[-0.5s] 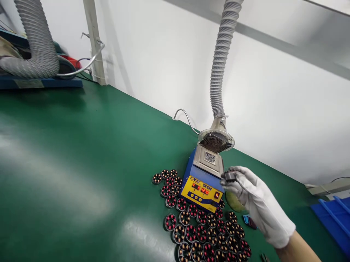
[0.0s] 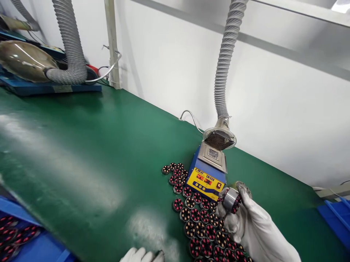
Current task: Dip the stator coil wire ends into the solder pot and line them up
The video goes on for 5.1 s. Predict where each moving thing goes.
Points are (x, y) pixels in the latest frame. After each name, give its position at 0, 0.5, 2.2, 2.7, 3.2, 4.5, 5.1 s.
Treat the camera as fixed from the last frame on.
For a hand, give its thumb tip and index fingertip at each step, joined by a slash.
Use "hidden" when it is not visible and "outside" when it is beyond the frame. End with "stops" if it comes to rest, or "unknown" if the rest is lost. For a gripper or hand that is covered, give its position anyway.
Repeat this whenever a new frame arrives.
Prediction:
round stator with red coils: (231, 199) (204, 221) hidden hidden hidden hidden hidden
round stator with red coils: (178, 205) (178, 205) (178, 205) (178, 205) hidden (231, 185) (230, 188)
right hand: (236, 190)/(228, 197) (204, 233)/(207, 220) unknown

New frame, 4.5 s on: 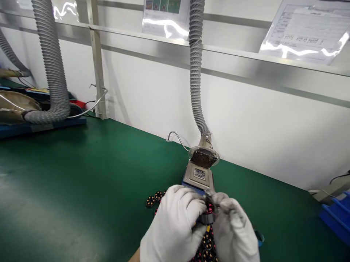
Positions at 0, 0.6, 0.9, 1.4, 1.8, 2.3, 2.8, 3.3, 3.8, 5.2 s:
round stator with red coils: (207, 213) (206, 217) (205, 207) (206, 214) (211, 215) (206, 211) (214, 211) (212, 217) (205, 211) (209, 218)
left hand: (196, 215)/(205, 212) (197, 217)/(203, 221) (191, 213)/(206, 205) (203, 206)/(205, 210) (227, 234)/(223, 205) (206, 205)/(205, 193) (206, 230)/(212, 195) (189, 193)/(189, 194) (193, 202)/(190, 202) (198, 198)/(194, 193)
right hand: (237, 210)/(228, 211) (245, 210)/(248, 215) (203, 208)/(199, 193) (209, 213)/(202, 201) (213, 214)/(208, 207) (212, 212)/(203, 199) (226, 207)/(203, 204) (226, 212)/(205, 205) (220, 209)/(202, 201) (202, 220)/(219, 221)

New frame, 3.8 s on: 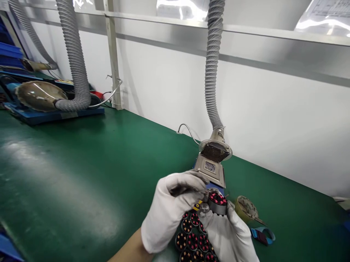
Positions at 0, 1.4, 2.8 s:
round stator with red coils: (217, 202) (222, 209) (213, 211)
left hand: (206, 192)/(204, 191) (211, 189)/(207, 183) (216, 193)/(215, 184)
right hand: (232, 202)/(213, 193) (213, 210)/(233, 214) (205, 210)/(224, 212)

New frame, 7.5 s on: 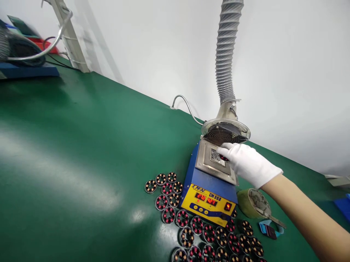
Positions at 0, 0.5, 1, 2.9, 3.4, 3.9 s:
round stator with red coils: (224, 155) (254, 164) outside hidden hidden hidden
right hand: (236, 157)/(220, 153) (249, 166)/(245, 155) unknown

